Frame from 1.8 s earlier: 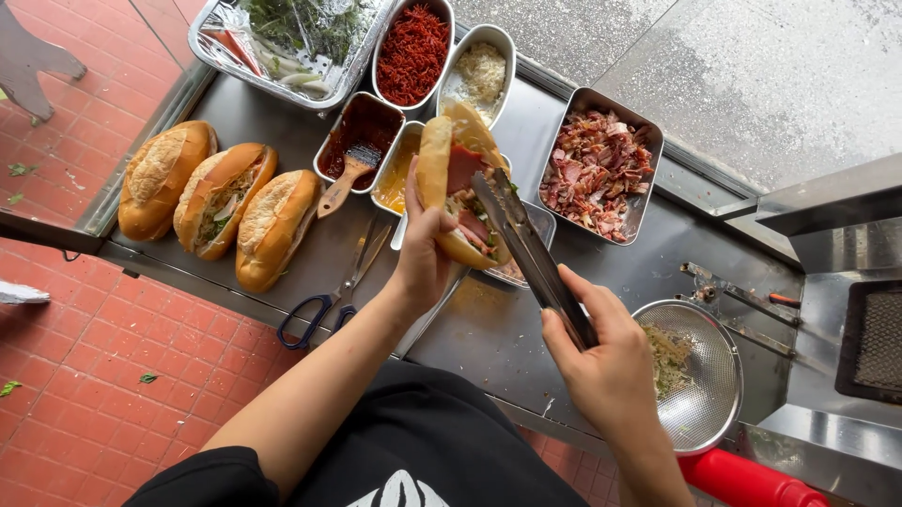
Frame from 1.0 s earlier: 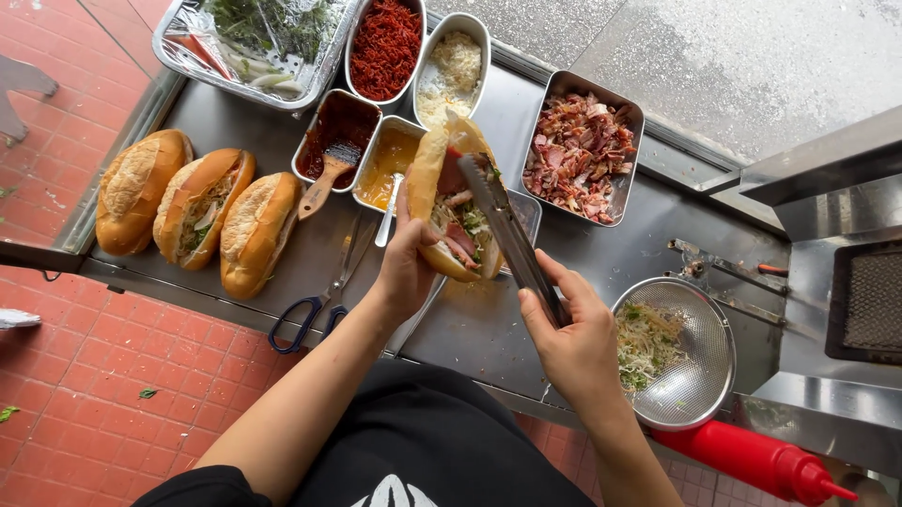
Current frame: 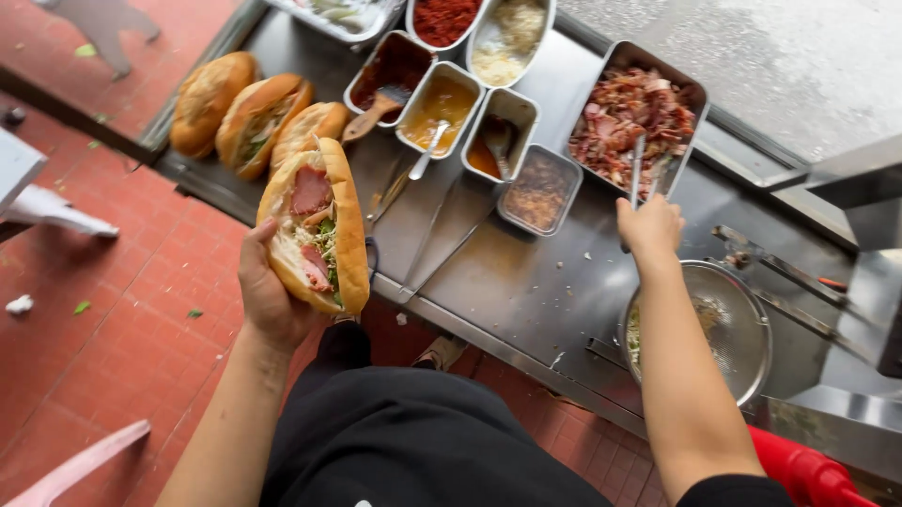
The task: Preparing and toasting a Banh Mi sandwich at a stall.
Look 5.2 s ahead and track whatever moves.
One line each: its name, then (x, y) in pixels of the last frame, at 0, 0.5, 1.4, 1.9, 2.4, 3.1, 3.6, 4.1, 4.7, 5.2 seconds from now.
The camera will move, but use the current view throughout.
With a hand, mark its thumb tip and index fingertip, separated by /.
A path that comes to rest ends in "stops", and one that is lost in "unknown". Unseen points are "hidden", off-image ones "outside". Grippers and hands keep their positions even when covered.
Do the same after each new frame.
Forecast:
banh mi sandwich with ham: (313, 228) (249, 281) (191, 231) (194, 211) (214, 212) (227, 222) (287, 223) (362, 245) (319, 239) (271, 223)
blue-handled scissors: (378, 218) (334, 244) (72, 372) (107, 328) (149, 334) (186, 312) (258, 330) (326, 360) (269, 340) (211, 319)
left hand: (271, 219)/(315, 193) (219, 282)/(245, 250) (143, 219)/(184, 194) (155, 213)/(178, 164) (170, 205)/(202, 173) (185, 212)/(221, 182) (238, 203)/(289, 185) (319, 221)/(366, 209) (281, 217)/(317, 198) (233, 201)/(275, 186)
right hand: (620, 203)/(653, 205) (329, 282)/(338, 269) (165, 399)/(212, 350) (196, 340)/(223, 327) (218, 348)/(238, 335) (235, 316)/(254, 309) (278, 329)/(295, 324) (343, 357)/(354, 343) (310, 339)/(320, 332) (262, 320)/(276, 322)

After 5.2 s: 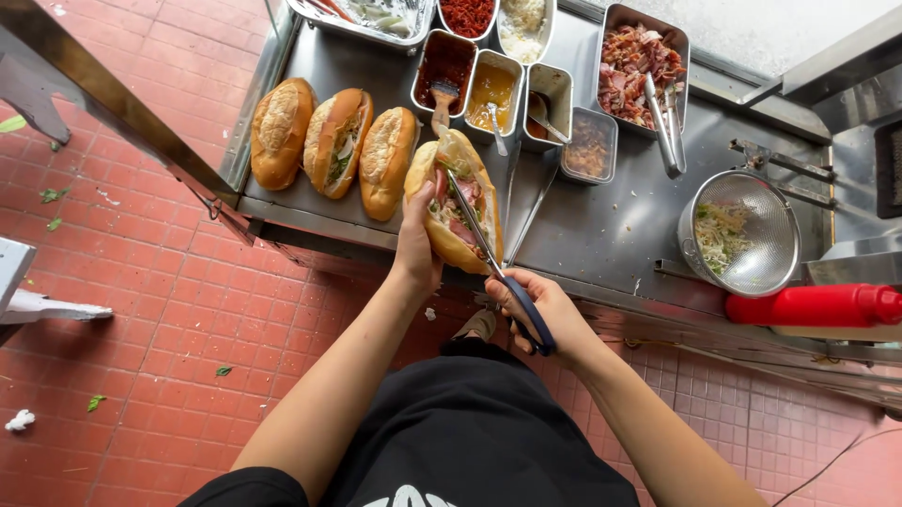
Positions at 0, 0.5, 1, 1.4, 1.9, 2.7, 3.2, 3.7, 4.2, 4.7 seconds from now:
banh mi sandwich with ham: (454, 203) (420, 196) (411, 196) (409, 194) (417, 207) (396, 207) (407, 217) (418, 227) (421, 230) (414, 225)
blue-handled scissors: (499, 273) (485, 290) (493, 287) (495, 289) (479, 286) (492, 302) (489, 289) (482, 277) stops
left hand: (428, 185)/(441, 171) (391, 185)/(402, 167) (371, 191)/(395, 172) (366, 189)/(389, 169) (381, 197)/(408, 180) (353, 201)/(385, 182) (373, 216)/(397, 189) (385, 226)/(418, 204) (390, 227)/(418, 207) (376, 226)/(403, 203)
right hand: (490, 283)/(484, 289) (483, 314)/(482, 311) (491, 310)/(487, 305) (498, 303)/(485, 314) (472, 316)/(477, 306) (492, 333)/(484, 332) (487, 313)/(482, 313) (474, 301)/(467, 292) (467, 295)/(461, 289) (468, 279)/(460, 301)

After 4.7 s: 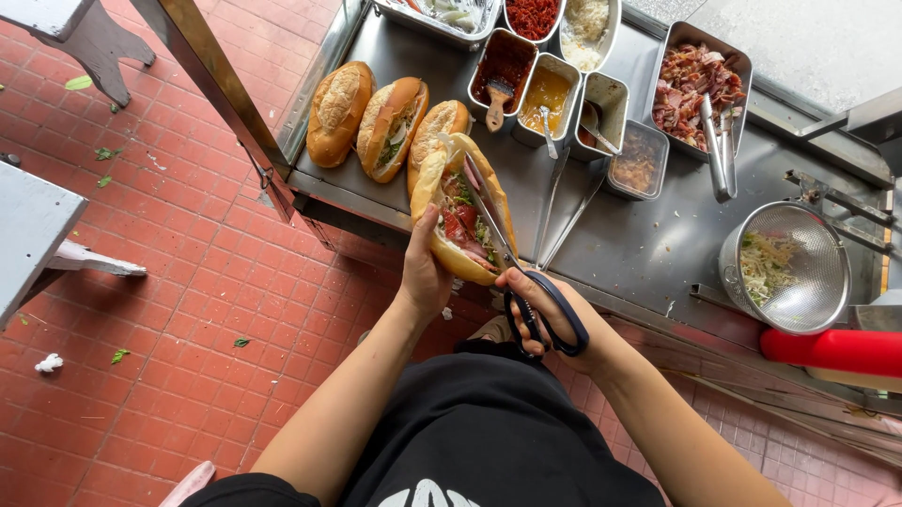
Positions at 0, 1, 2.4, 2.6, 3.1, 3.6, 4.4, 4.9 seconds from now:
banh mi sandwich with ham: (464, 210) (451, 195) (572, 199) (633, 186) (642, 165) (662, 144) (707, 126) (721, 131)
metal tongs: (719, 148) (719, 148) (719, 148) (722, 130) (701, 144) (711, 154) (739, 157) (751, 150)
blue-handled scissors: (517, 268) (513, 268) (532, 193) stops
left hand: (429, 206)/(455, 188) (428, 182)/(428, 165) (555, 203)/(560, 177) (621, 188)/(619, 167) (637, 164)/(627, 148) (654, 138)/(654, 136) (703, 115)/(697, 117) (717, 118)/(713, 123)
right hand: (514, 269)/(500, 290) (508, 279)/(505, 289) (747, 164)/(762, 157) (742, 151)/(776, 147) (749, 165)/(768, 146) (756, 163)/(766, 154) (787, 159)/(776, 154) (796, 157)/(803, 149)

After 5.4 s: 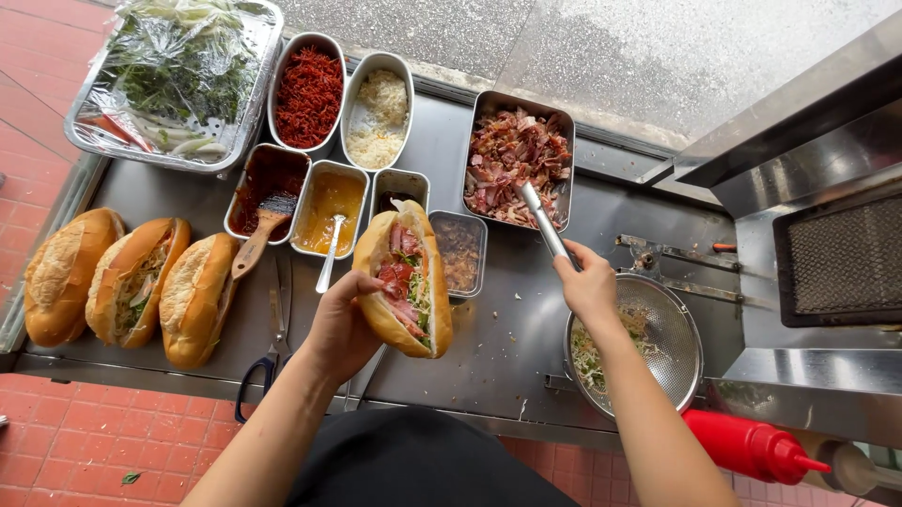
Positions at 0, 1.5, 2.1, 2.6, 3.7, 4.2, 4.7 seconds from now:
banh mi sandwich with ham: (403, 280) (269, 321) (269, 329) (230, 352) outside (76, 350) (139, 380)
metal tongs: (544, 225) (543, 229) (547, 223) (410, 326) (315, 301) (383, 351) (547, 336)
left hand: (376, 280)/(405, 258) (290, 297)/(322, 270) (294, 308)/(322, 276) (308, 322)/(297, 268) (89, 327)/(194, 270) (214, 274)/(296, 268) (256, 279)/(342, 291)
right hand: (559, 256)/(564, 241) (556, 263)/(563, 243) (564, 260)/(568, 241) (443, 391)/(442, 342) (311, 383)/(313, 333) (356, 438)/(375, 390) (540, 382)/(542, 362)

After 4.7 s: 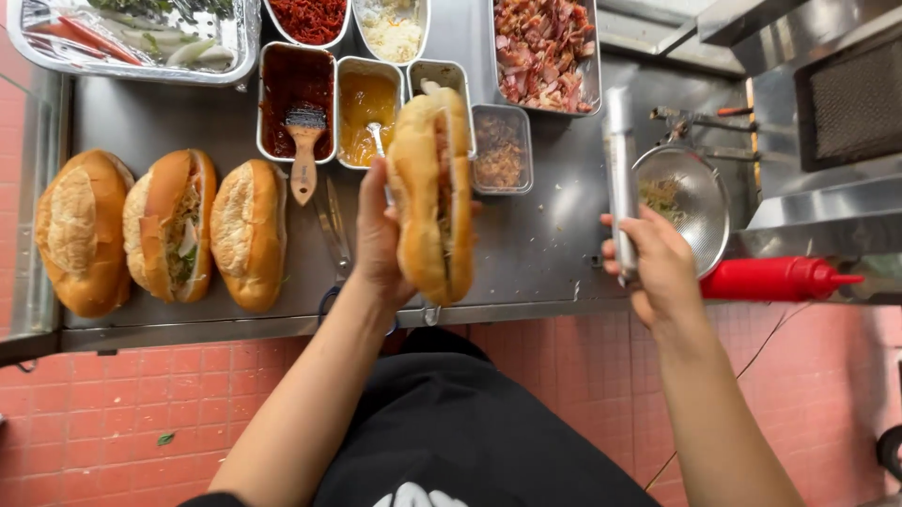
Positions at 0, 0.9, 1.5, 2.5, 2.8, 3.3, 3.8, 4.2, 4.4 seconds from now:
banh mi sandwich with ham: (431, 194) (310, 456) (237, 444) (203, 332) stops
metal tongs: (622, 183) (528, 74) stops
blue-handled scissors: (342, 268) (342, 268) (330, 296) (325, 298) (297, 309) stops
banh mi sandwich with sprouts and greens: (172, 225) (172, 225) (172, 225) (122, 234) (123, 258) (100, 345) (123, 365) (107, 380) (88, 408)
left hand: (371, 159)/(452, 160) (219, 478)/(255, 391) (185, 425)/(241, 385) (107, 282)/(53, 267) (53, 283)/(29, 273) outside outside outside/(14, 366) outside/(26, 364)
right hand: (633, 219)/(624, 205) (472, 264)/(461, 247) (344, 361)/(324, 343) (314, 349)/(305, 329) (270, 359)/(258, 341) (101, 363)/(129, 274) (183, 382)/(150, 308) (180, 384)/(145, 312) (170, 388)/(141, 323)

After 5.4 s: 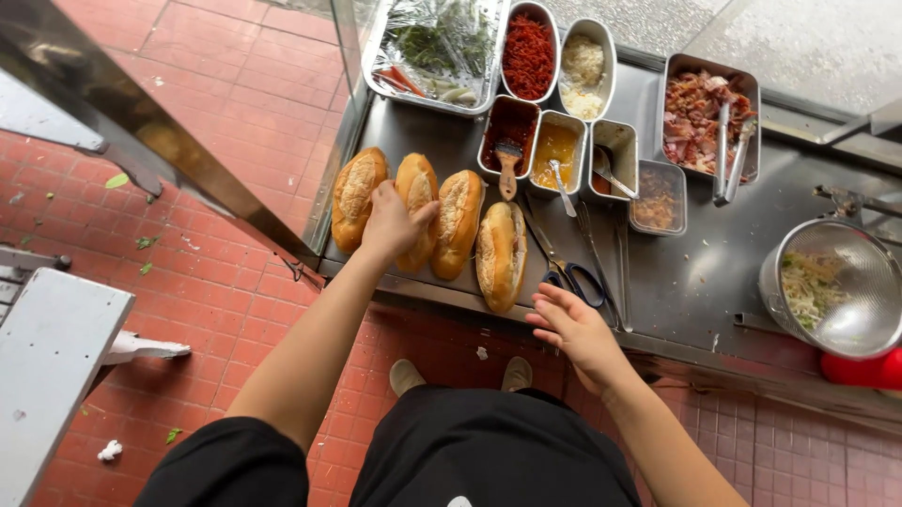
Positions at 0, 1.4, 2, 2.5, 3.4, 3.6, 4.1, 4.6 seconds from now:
left hand: (435, 205)/(390, 180) (374, 216)/(353, 180) (370, 381)/(344, 352) outside outside outside outside outside
right hand: (542, 303)/(540, 287) (561, 317)/(547, 305) (572, 333)/(556, 326) (464, 363)/(445, 358) outside outside outside outside

